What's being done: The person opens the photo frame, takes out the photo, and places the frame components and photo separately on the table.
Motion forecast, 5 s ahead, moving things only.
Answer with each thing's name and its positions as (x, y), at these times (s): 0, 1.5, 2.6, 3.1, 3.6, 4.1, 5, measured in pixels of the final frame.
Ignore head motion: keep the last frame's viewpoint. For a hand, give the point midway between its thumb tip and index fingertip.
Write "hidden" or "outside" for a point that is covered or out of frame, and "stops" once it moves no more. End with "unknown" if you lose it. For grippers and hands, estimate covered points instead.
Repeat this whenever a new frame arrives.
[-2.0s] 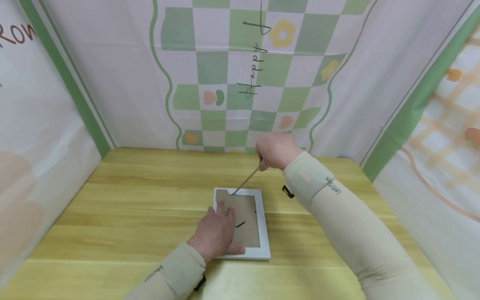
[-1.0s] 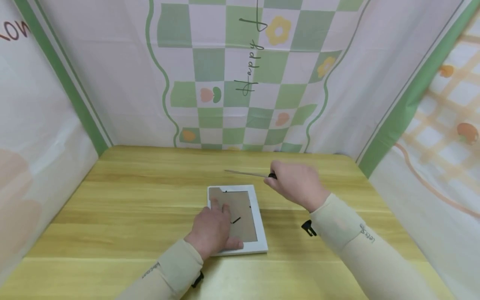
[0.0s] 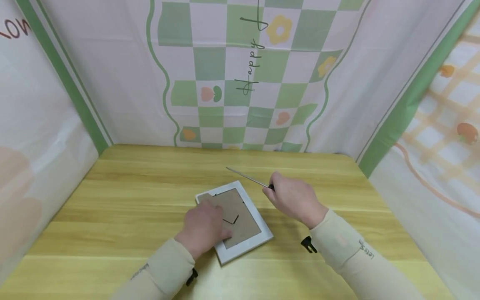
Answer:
white picture frame: (233, 220) (237, 216) (237, 209) stops
black and yellow screwdriver: (264, 186) (263, 191) (259, 206) (257, 207) (255, 209) (249, 215) (256, 186)
brown backing board with stand: (235, 217) (239, 214) (238, 208) stops
left hand: (233, 228) (235, 232) (238, 226) (243, 218) stops
right hand: (280, 192) (272, 194) (274, 209) (275, 209) (274, 212) (269, 220) (269, 187)

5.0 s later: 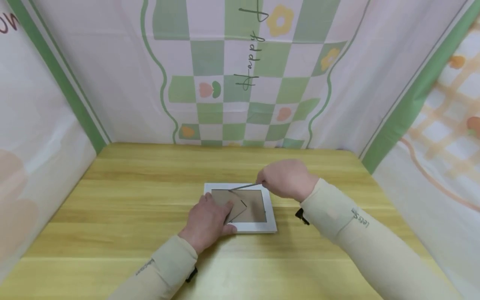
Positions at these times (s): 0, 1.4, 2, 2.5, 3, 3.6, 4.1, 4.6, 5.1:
black and yellow screwdriver: (257, 184) (261, 196) (252, 188) (249, 174) (247, 168) (249, 167) (261, 173) (280, 177) (287, 181)
right hand: (271, 185) (285, 199) (279, 188) (272, 166) (268, 158) (267, 160) (273, 172) (293, 182) (305, 192)

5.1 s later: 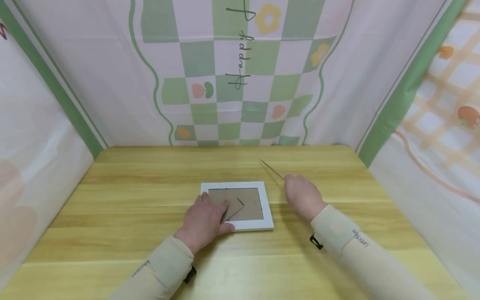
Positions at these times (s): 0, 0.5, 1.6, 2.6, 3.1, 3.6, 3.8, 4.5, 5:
black and yellow screwdriver: (282, 178) (284, 187) (285, 193) stops
left hand: (241, 215) (241, 215) (246, 223) (249, 223) (239, 210) (234, 210) (233, 214) (232, 221) (234, 222)
right hand: (301, 188) (304, 198) (284, 196) (270, 194) (263, 184) (257, 181) (260, 183) (268, 213) (264, 210)

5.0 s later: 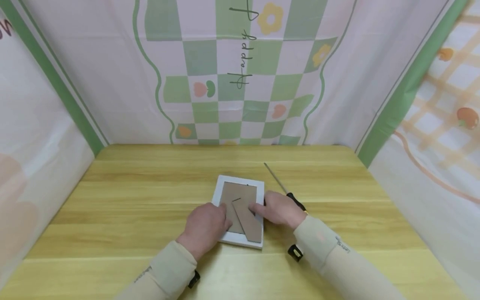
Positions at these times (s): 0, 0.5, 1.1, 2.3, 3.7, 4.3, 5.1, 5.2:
white picture frame: (239, 210) (240, 208) (238, 205) (228, 201) (214, 197) (215, 197) (227, 199) (228, 200)
brown backing board with stand: (239, 209) (240, 208) (238, 204) (228, 183) hidden hidden hidden hidden
left hand: (234, 220) (236, 219) (235, 220) (252, 204) (226, 195) (226, 187) stops
right hand: (265, 209) (263, 209) (261, 205) (244, 189) (220, 209) (230, 216) (257, 210) (260, 209)

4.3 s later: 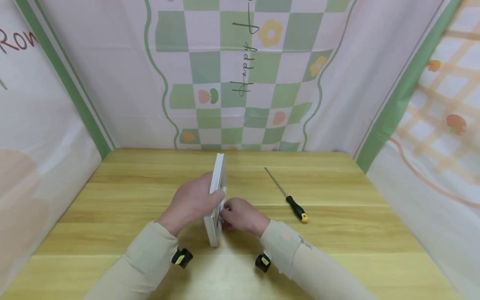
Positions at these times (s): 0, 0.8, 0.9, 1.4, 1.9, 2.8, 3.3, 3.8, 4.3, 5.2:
white picture frame: (217, 198) (228, 200) (229, 201) (237, 203) (239, 204) stops
photo of a potted plant: hidden (229, 200) (231, 201) (237, 203) (238, 204) (237, 205) stops
left hand: (228, 188) (229, 188) (229, 190) (230, 201) (231, 204) (231, 209) (230, 210) (233, 210) stops
right hand: (230, 217) (257, 212) (260, 211) (269, 207) (271, 206) (270, 206) (270, 206) (270, 205) (267, 206) (258, 213)

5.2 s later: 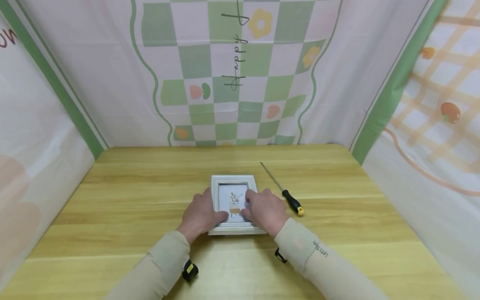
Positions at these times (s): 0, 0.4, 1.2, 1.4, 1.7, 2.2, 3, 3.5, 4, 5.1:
white picture frame: (235, 203) (235, 200) (204, 189) (185, 188) (158, 187) (130, 187) (120, 188) stops
left hand: (231, 206) (229, 201) (196, 194) (176, 195) (148, 195) (116, 192) (108, 194) (105, 196) (135, 173) (237, 212)
right hand: (254, 208) (256, 202) (247, 187) (251, 190) (254, 195) (258, 201) (259, 206) (260, 208) (263, 211) (259, 207)

